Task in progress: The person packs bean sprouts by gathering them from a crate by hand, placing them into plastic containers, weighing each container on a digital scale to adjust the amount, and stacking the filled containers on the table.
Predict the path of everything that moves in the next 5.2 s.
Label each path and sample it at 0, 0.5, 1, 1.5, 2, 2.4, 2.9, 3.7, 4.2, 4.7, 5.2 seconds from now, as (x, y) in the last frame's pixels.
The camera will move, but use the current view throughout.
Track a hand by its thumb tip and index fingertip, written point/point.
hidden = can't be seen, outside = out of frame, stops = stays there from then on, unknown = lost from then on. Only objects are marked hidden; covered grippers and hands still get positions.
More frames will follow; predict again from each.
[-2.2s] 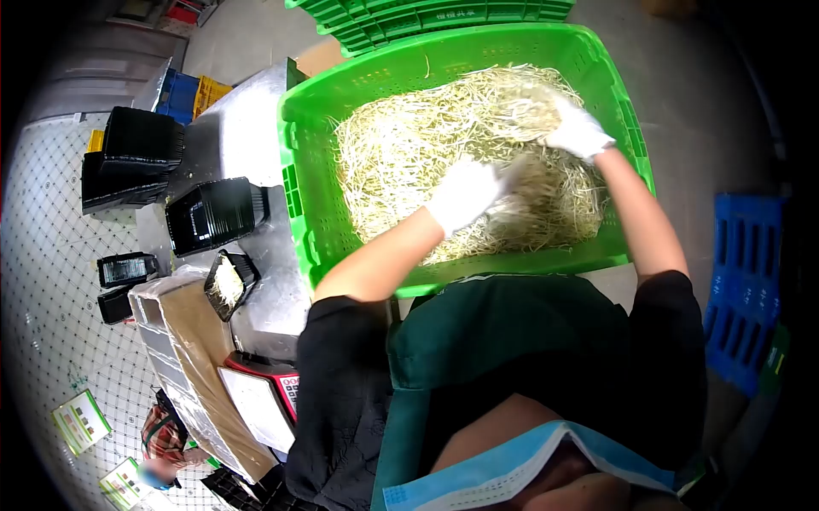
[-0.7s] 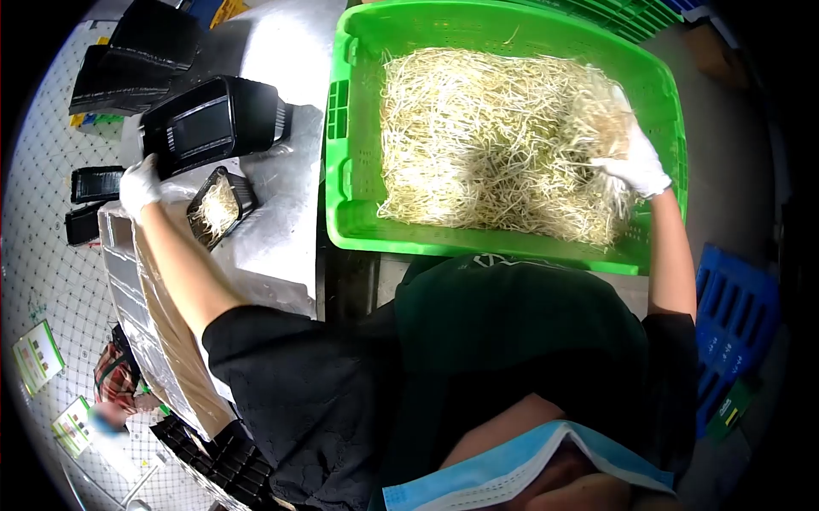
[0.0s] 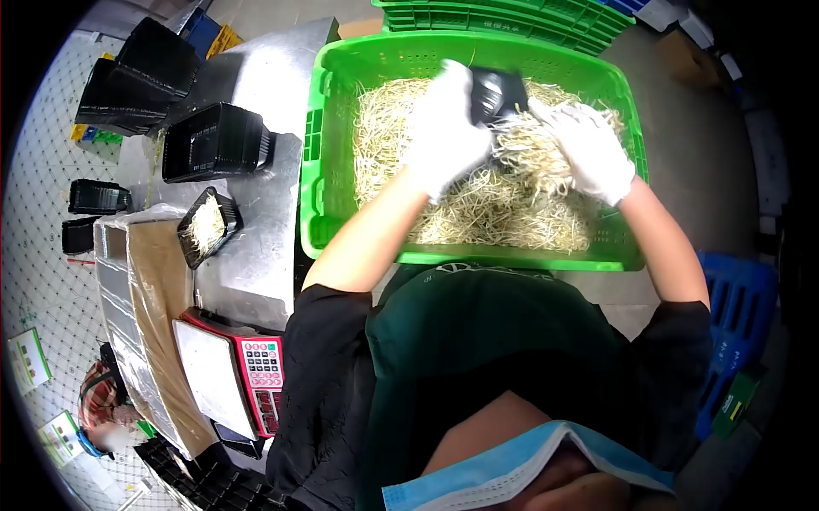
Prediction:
black plastic tray: (493, 97) (516, 136) (502, 124) (243, 272) (210, 379) (210, 379) (205, 382) (210, 378) (210, 381) (208, 378) (200, 372)
handful of bean sprouts: (535, 151) (500, 130) (498, 119) (243, 264) (208, 376) (208, 376) (205, 379) (207, 378) (207, 380) (206, 375) (199, 370)
handful of bean sprouts: hidden hidden hidden hidden hidden hidden hidden hidden (388, 185) (433, 109) (171, 197)
left hand: (476, 121)/(468, 78) (485, 151)/(488, 106) (469, 134)/(474, 95) (228, 340)/(219, 317) (218, 433)/(211, 422) (214, 448)/(200, 446) (208, 396)/(188, 393) (209, 383)/(187, 377) (210, 383)/(186, 377) (209, 383)/(186, 377) (196, 387)/(168, 387)
right hand: (557, 150)/(538, 103) (481, 148)/(488, 97) (538, 149)/(530, 87) (542, 110)/(530, 99) (230, 336)/(212, 332) (186, 360)/(171, 328) (199, 403)/(190, 399) (373, 208)/(365, 187) (388, 199)/(394, 193) (430, 100)/(429, 91) (156, 191)/(157, 182)

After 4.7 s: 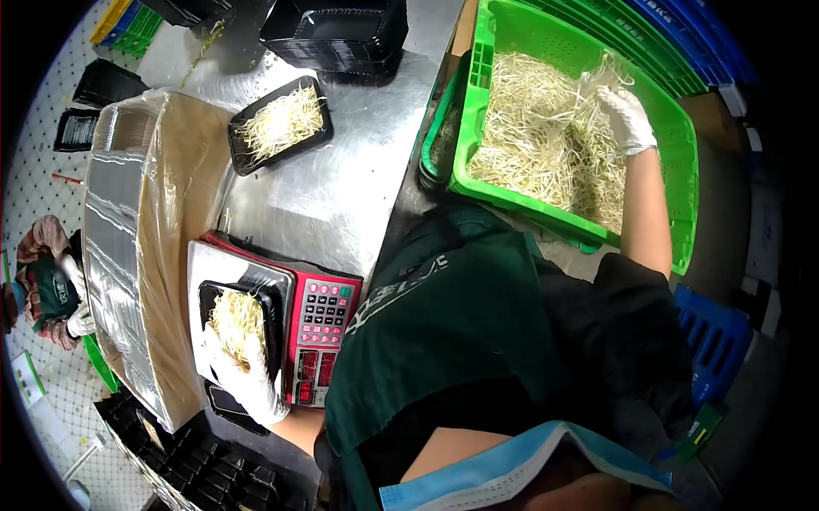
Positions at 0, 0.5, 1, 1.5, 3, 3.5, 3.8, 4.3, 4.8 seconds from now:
black plastic tray: (241, 328) (238, 324) (235, 347) (238, 333) (235, 336) (218, 370) (236, 338) (247, 391) (217, 364)
handful of bean sprouts: (596, 97) (390, 20) (233, 340) hidden hidden hidden hidden hidden hidden
left hand: (251, 336)/(210, 324) (238, 342)/(187, 340) (213, 371)/(192, 365) (251, 343)/(237, 342) (248, 335)/(213, 325) (229, 406)/(209, 379) (255, 337)/(210, 332) (264, 390)/(210, 388) (205, 369)/(177, 380)
right hand: (600, 90)/(596, 82) outside (237, 347)/(209, 343) (244, 338)/(205, 333) (237, 266)/(219, 272) (201, 323)/(192, 315) (229, 325)/(213, 315) (192, 303)/(174, 300) (227, 354)/(172, 331)

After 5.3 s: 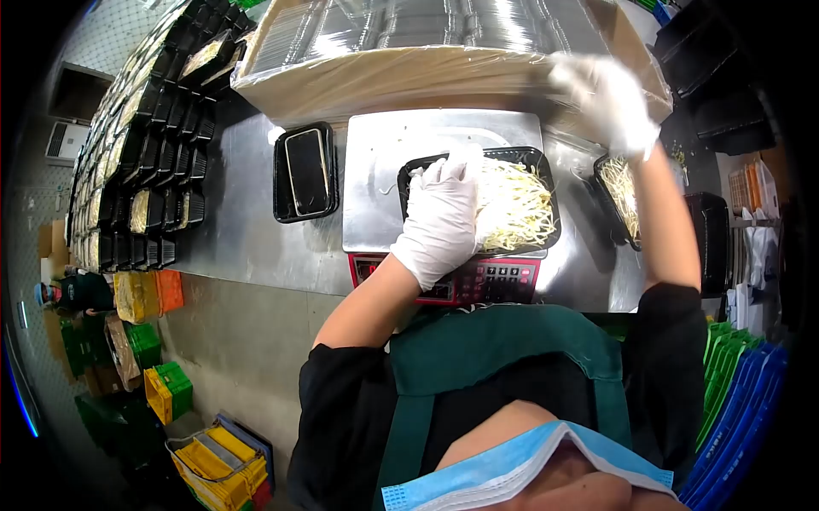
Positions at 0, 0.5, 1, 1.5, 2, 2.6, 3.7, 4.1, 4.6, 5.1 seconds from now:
black plastic tray: (480, 202) (483, 203) (483, 203) (483, 203) (482, 203) (481, 199) (448, 227) (243, 243) (116, 221) hidden
clear plastic lid: hidden (567, 34) (713, 160) (677, 201) (478, 206) (480, 198) (448, 225) (241, 241) (112, 218) hidden
left hand: (489, 210)/(478, 154) (375, 234)/(364, 190) (410, 259)/(398, 235) (457, 176)/(436, 108) (431, 172)/(422, 156) (433, 157)/(416, 129) (358, 235)/(372, 248) (246, 265)/(251, 248) (126, 233)/(140, 233) (422, 238)/(421, 183)
right hand: (549, 79)/(557, 64) (582, 50)/(584, 41) (708, 162)/(701, 124) (705, 217)/(725, 175) (548, 144)/(544, 124) (535, 157)/(534, 141) (533, 246)/(530, 221) (545, 261)/(530, 234) (559, 251)/(557, 226) (558, 320)/(557, 304)

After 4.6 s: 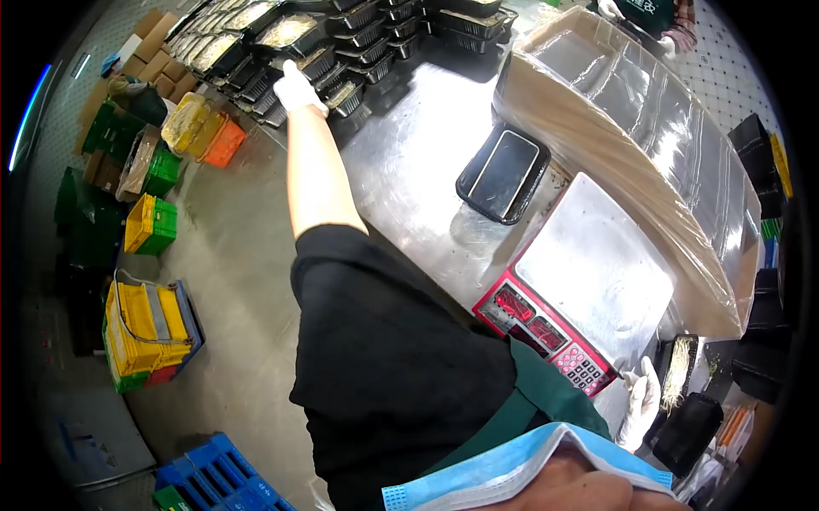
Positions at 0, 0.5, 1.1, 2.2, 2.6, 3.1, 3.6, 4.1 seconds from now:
small bunch of bean sprouts: hidden hidden hidden hidden hidden outside (697, 448) (691, 447)
left hand: (286, 59)/(300, 73) (606, 318)/(632, 282) outside outside outside outside outside (638, 462)/(654, 451)
right hand: (641, 381)/(645, 363) (615, 427)/(617, 415) outside outside outside outside (713, 449)/(721, 443) outside

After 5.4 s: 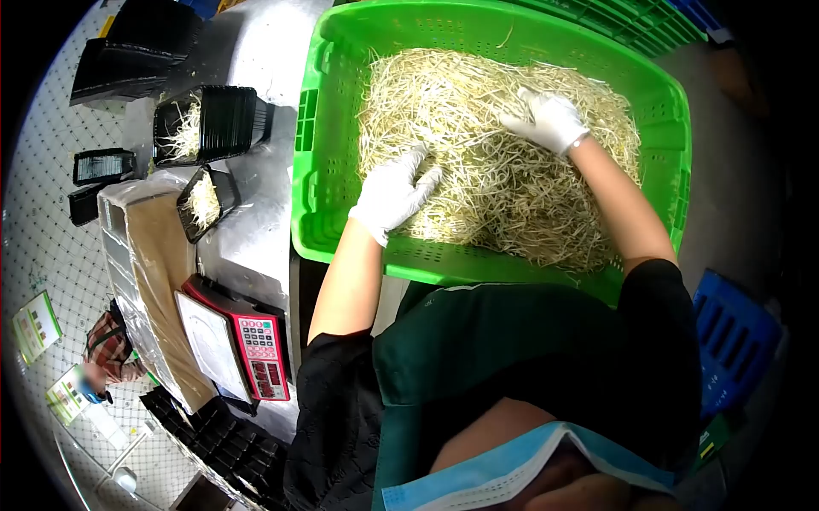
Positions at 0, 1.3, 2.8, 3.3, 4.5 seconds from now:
large clump of bean sprouts: hidden hidden (590, 145) (584, 136) (580, 168)
left hand: (439, 173)/(421, 147) (429, 166)/(413, 146) (487, 173)/(467, 117) (580, 166)/(551, 119) (564, 213)/(533, 166)
right hand: (499, 119)/(527, 89) (666, 53)/(676, 61) (535, 128)/(570, 152) (541, 68)/(545, 70) (535, 117)/(532, 125)

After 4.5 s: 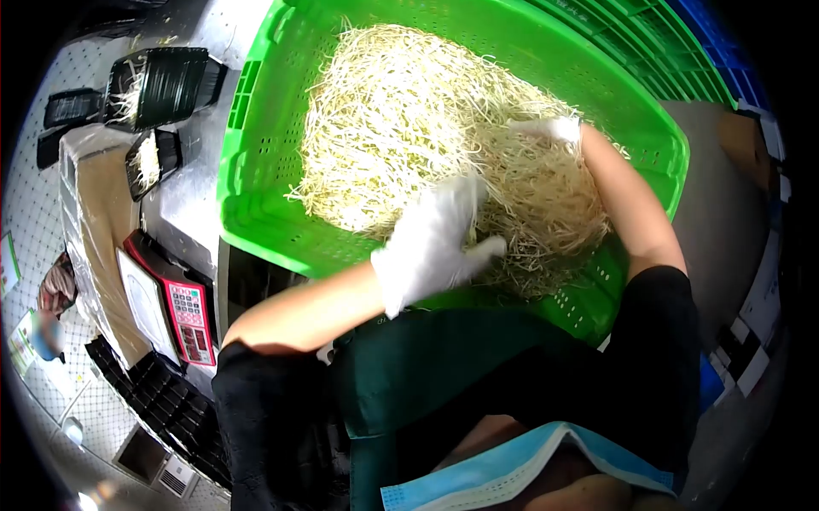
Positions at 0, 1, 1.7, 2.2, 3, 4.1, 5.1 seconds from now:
large clump of bean sprouts: (544, 192) (535, 217) (546, 255) (369, 111) (338, 90) (335, 78) (328, 62)
left hand: (501, 252)/(482, 187) (538, 305)/(500, 285) (520, 288)/(530, 291) (365, 154)/(380, 145) (283, 212)/(280, 207) (227, 210)/(231, 199) (253, 178)/(254, 142)
right hand: (507, 127)/(504, 132) (510, 150)/(498, 147) (496, 200)/(487, 180) (286, 99)/(369, 44) (296, 71)/(351, 23) (349, 90)/(352, 14) (353, 99)/(368, 25)

